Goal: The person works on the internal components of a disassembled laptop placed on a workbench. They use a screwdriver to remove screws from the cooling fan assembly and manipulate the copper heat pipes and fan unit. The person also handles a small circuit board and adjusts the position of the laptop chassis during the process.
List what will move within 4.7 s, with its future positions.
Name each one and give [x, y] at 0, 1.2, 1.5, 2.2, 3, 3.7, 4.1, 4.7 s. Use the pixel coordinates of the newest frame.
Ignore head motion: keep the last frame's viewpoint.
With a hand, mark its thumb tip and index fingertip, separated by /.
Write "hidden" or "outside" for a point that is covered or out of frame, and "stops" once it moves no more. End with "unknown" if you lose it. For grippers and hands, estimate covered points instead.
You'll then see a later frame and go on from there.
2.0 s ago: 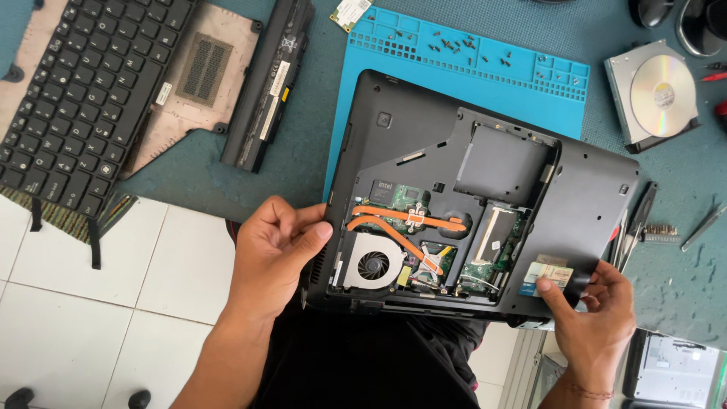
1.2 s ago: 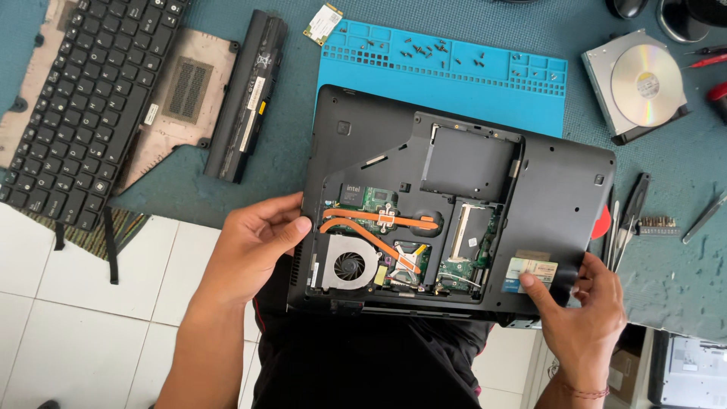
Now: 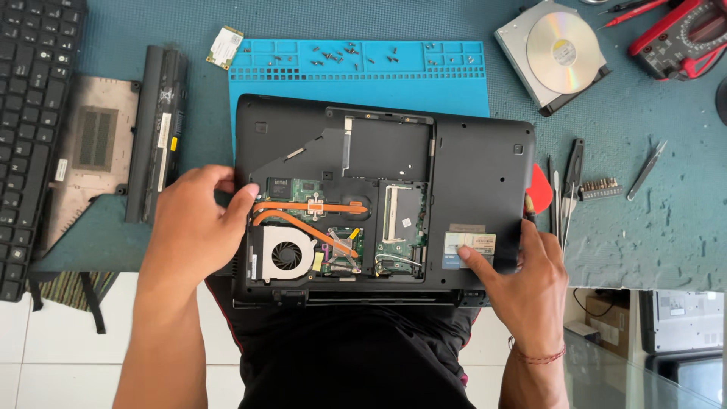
black laptop with exposed internals: [383, 204] [377, 200] [375, 201] [373, 203] [365, 202] stops
left hand: [251, 187]/[241, 185] [257, 172]/[239, 173] [257, 170]/[242, 162] [295, 307]/[243, 202] [289, 307]/[228, 203] [297, 304]/[239, 247] [290, 299]/[233, 247] [292, 296]/[231, 250]
right hand: [464, 255]/[519, 223] [248, 121]/[268, 93] [237, 136]/[269, 89] [237, 125]/[254, 96] [197, 186]/[247, 167] [180, 229]/[254, 208] [213, 202]/[259, 171] [162, 233]/[257, 217]

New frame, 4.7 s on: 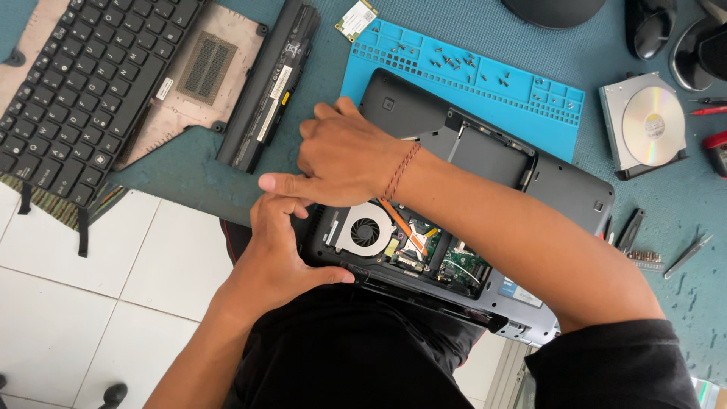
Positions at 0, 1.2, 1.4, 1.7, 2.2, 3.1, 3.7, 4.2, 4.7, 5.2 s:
black laptop with exposed internals: [458, 208] [462, 205] [460, 204] [457, 203] [459, 218] [423, 207] [454, 204] stops
black and red screwdriver: hidden hidden hidden hidden hidden [604, 282] [561, 298] [479, 247] [452, 258] [370, 256]
left hand: [348, 281]/[300, 218] [352, 280]/[300, 259] [352, 275]/[297, 260] [351, 279]/[302, 256] [369, 289]/[329, 240] [534, 343]/[569, 324] [468, 313]/[471, 297] [363, 280]/[372, 276] [374, 292]/[355, 270] [366, 280]/[331, 259]
right hand: [268, 186]/[341, 195] [267, 204]/[324, 210] [276, 202]/[320, 193] [297, 178]/[334, 166] [588, 307]/[614, 290] [598, 284]/[606, 272] [581, 315]/[579, 320] [475, 247]/[499, 215] [458, 263]/[477, 237] [369, 261]/[375, 236]

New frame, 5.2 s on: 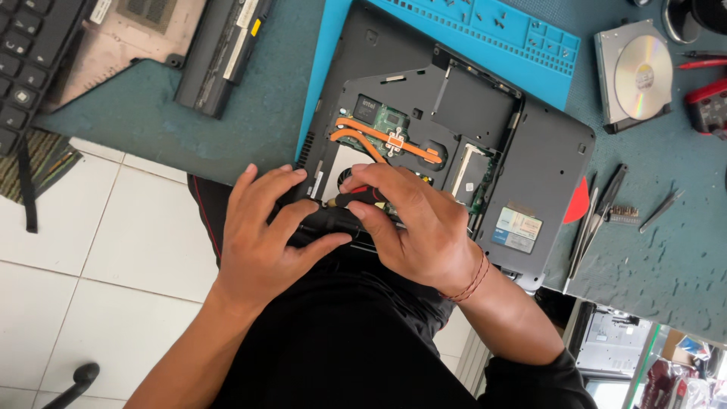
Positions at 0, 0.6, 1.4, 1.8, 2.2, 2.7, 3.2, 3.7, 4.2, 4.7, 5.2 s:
black and red screwdriver: [357, 198] [336, 209] [319, 210] hidden hidden hidden hidden hidden hidden hidden hidden
left hand: [350, 233]/[311, 211] [345, 233]/[319, 205] [342, 232]/[317, 200] [341, 234]/[316, 197] [331, 218]/[317, 199] [331, 240]/[312, 211] [336, 223]/[314, 208] [342, 231]/[317, 203] stops
right hand: [356, 204]/[362, 173] [326, 225]/[340, 203] [320, 230]/[321, 201] [332, 218]/[307, 221] [318, 232]/[314, 240] [308, 218]/[328, 208] [310, 211]/[334, 205] [328, 198]/[345, 193] [337, 203]/[318, 205] [331, 216]/[320, 197] [316, 203]/[350, 201]

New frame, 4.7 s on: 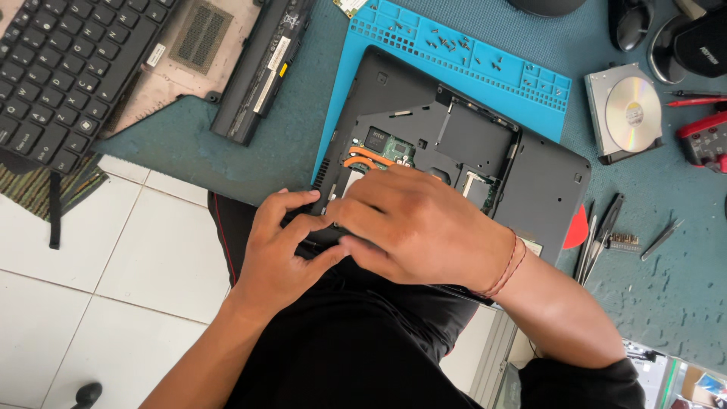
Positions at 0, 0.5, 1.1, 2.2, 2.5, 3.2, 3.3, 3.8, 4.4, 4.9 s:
black and red screwdriver: hidden hidden hidden [441, 217] [432, 223] [422, 262] [420, 269] [455, 208] [444, 200] hidden
left hand: [349, 245]/[326, 226] [352, 247]/[328, 222] [352, 246]/[327, 226] [382, 248]/[380, 235] [374, 241]/[374, 241] [389, 268]/[380, 273] [392, 276]/[374, 281] [403, 247]/[392, 221] [407, 243]/[390, 212] [409, 239]/[390, 211]
right hand: [344, 231]/[335, 214] [331, 220]/[361, 218] [355, 228]/[325, 223] [457, 204]/[457, 204] [450, 211]/[453, 207] [432, 250]/[444, 257] [431, 261]/[439, 265] [454, 202]/[469, 206] [438, 193]/[450, 197] [413, 199]/[439, 202]

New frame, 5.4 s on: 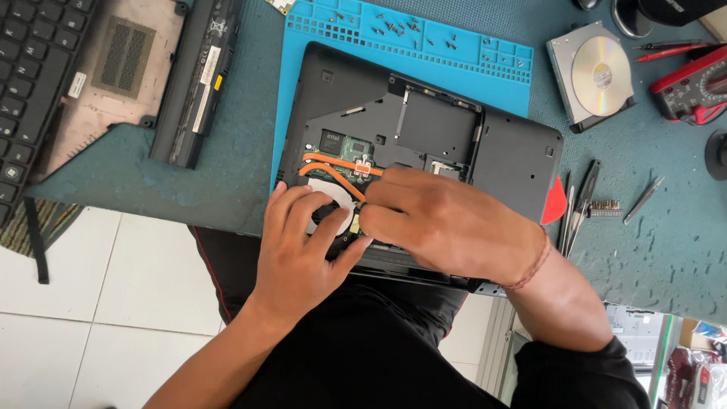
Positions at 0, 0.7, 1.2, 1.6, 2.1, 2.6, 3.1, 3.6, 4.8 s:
right hand: [380, 208]/[389, 233] [379, 208]/[364, 210] [388, 200]/[339, 215] [366, 202]/[355, 202] [372, 190]/[359, 186] [367, 185]/[359, 174] [358, 190]/[368, 186] [364, 189]/[375, 179] [363, 206]/[364, 185]

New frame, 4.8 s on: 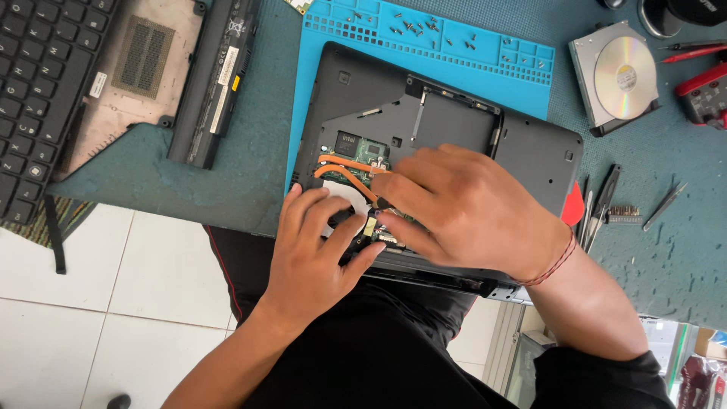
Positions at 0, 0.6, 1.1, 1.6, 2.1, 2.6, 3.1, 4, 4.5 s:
black and red screwdriver: hidden [456, 188] [448, 241] [462, 248] [457, 289] [457, 300] [479, 283] [443, 258] [444, 253]
left hand: [382, 241]/[361, 221] [276, 251]/[286, 243] [384, 252]/[377, 242] [395, 260]/[396, 259] [419, 282]/[414, 282] [401, 299]/[399, 284] [343, 243]/[322, 193] [371, 212]/[345, 180] [375, 199]/[345, 179]
right hand: [380, 212]/[382, 190] [458, 173]/[472, 175] [473, 223]/[477, 229] [478, 245]/[487, 242] [473, 300]/[485, 293] [472, 307]/[484, 290] [484, 268]/[464, 240] [425, 264]/[418, 236] [430, 263]/[420, 238]

